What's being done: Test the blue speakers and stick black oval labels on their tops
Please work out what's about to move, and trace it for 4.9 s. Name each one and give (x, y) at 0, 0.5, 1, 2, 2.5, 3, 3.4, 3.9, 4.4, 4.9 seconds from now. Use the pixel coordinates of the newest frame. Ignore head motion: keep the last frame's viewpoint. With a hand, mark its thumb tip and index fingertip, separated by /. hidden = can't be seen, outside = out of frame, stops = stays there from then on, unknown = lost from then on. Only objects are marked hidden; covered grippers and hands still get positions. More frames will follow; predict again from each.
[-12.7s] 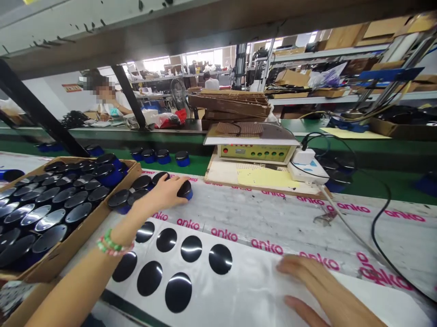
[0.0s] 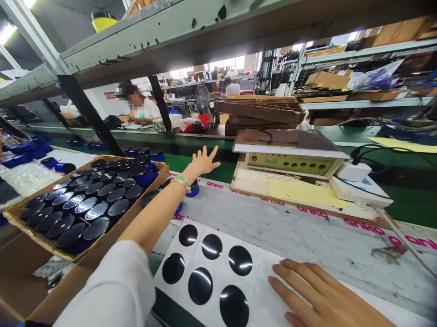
blue speaker with black top: (176, 207) (176, 207) (176, 207) (206, 254) (230, 277) (232, 275) (233, 275) (228, 272) (226, 269) (234, 274)
blue speaker with black top: hidden (184, 198) (200, 199) (242, 209) stops
blue speaker with black top: (192, 189) (197, 184) (214, 183) (268, 208) stops
black oval label: (234, 306) (234, 306) (234, 306) (233, 314) (238, 296) (242, 278) (244, 279) (243, 280) (240, 278) (244, 280)
left hand: (218, 164)/(214, 151) (202, 192)/(199, 174) (215, 193)/(211, 174) (213, 253)/(198, 234) (247, 300)/(219, 239) (256, 310)/(226, 244) (259, 313)/(230, 245) (256, 311)/(228, 244) (255, 304)/(231, 246) (249, 304)/(240, 255)

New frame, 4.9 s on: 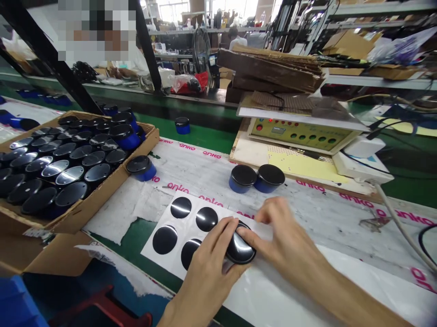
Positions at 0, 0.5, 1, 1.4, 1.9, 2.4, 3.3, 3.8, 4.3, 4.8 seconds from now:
blue speaker with black top: (239, 244) (220, 170) (207, 121) stops
blue speaker with black top: (242, 178) (242, 178) (226, 166) (206, 198) (248, 252) (253, 254) (218, 170) (214, 128) stops
blue speaker with black top: (270, 179) (270, 179) (270, 179) (270, 179) (270, 179) (270, 179) (270, 179) (270, 179) (269, 169) (195, 193)
black oval label: (239, 227) (239, 227) (232, 219) (251, 235) (277, 255) (264, 252) (230, 164) hidden hidden hidden
black oval label: (190, 253) (190, 253) (190, 253) (190, 253) (190, 253) (190, 253) (190, 253) (190, 253) (190, 253) (180, 253)
white board with yellow paper: (302, 113) (302, 113) (302, 113) (302, 113) (302, 113) (302, 113) (302, 113) (326, 121) (312, 121) (312, 121)
left hand: (242, 263)/(238, 222) (225, 118)/(220, 110) (238, 177)/(231, 157) (210, 202)/(195, 186) (258, 274)/(242, 216) (260, 274)/(246, 220) (233, 183)/(240, 163) (267, 147)/(256, 124) (281, 183)/(281, 159) (200, 190)/(192, 175)
right hand: (251, 220)/(264, 219) (232, 236)/(222, 225) (230, 232)/(218, 215) (246, 235)/(246, 235) (277, 229)/(283, 250) (266, 233)/(274, 249) (297, 237)/(294, 239) unknown

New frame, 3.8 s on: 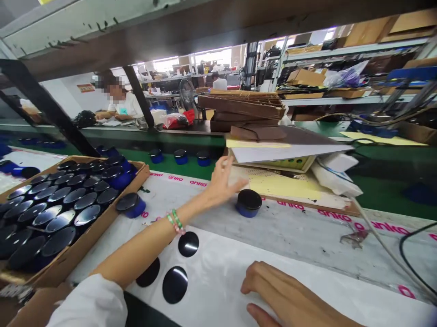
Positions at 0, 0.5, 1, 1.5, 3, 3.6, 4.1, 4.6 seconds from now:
blue speaker with black top: (249, 203) (246, 195) (180, 227) (211, 275) (204, 277) (200, 187) (192, 162) (192, 162)
blue speaker with black top: (130, 205) (130, 205) (130, 205) (130, 205) (130, 205) (130, 205) (144, 214) (159, 224)
black oval label: (175, 284) (175, 284) (168, 295) (225, 272) (208, 275) (200, 183) hidden hidden
black oval label: (188, 243) (188, 243) (188, 243) (188, 243) (188, 243) (188, 243) (188, 243) (183, 250)
white board with yellow paper: (287, 147) (277, 148) (277, 148) (277, 148) (277, 148) (274, 145) (270, 143) (270, 143)
left hand: (241, 175)/(230, 155) (256, 208)/(254, 185) (182, 224)/(177, 208) (228, 309)/(201, 235) (226, 300)/(202, 236) (209, 199)/(212, 183) (168, 184)/(168, 172) (154, 220)/(158, 214)

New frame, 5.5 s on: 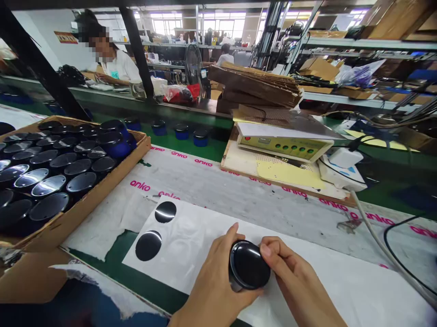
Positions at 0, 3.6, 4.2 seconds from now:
blue speaker with black top: hidden (355, 180) outside
left hand: (251, 290)/(236, 226) (373, 185)/(364, 175) outside
right hand: (263, 245)/(266, 264) (402, 194)/(398, 182) unknown

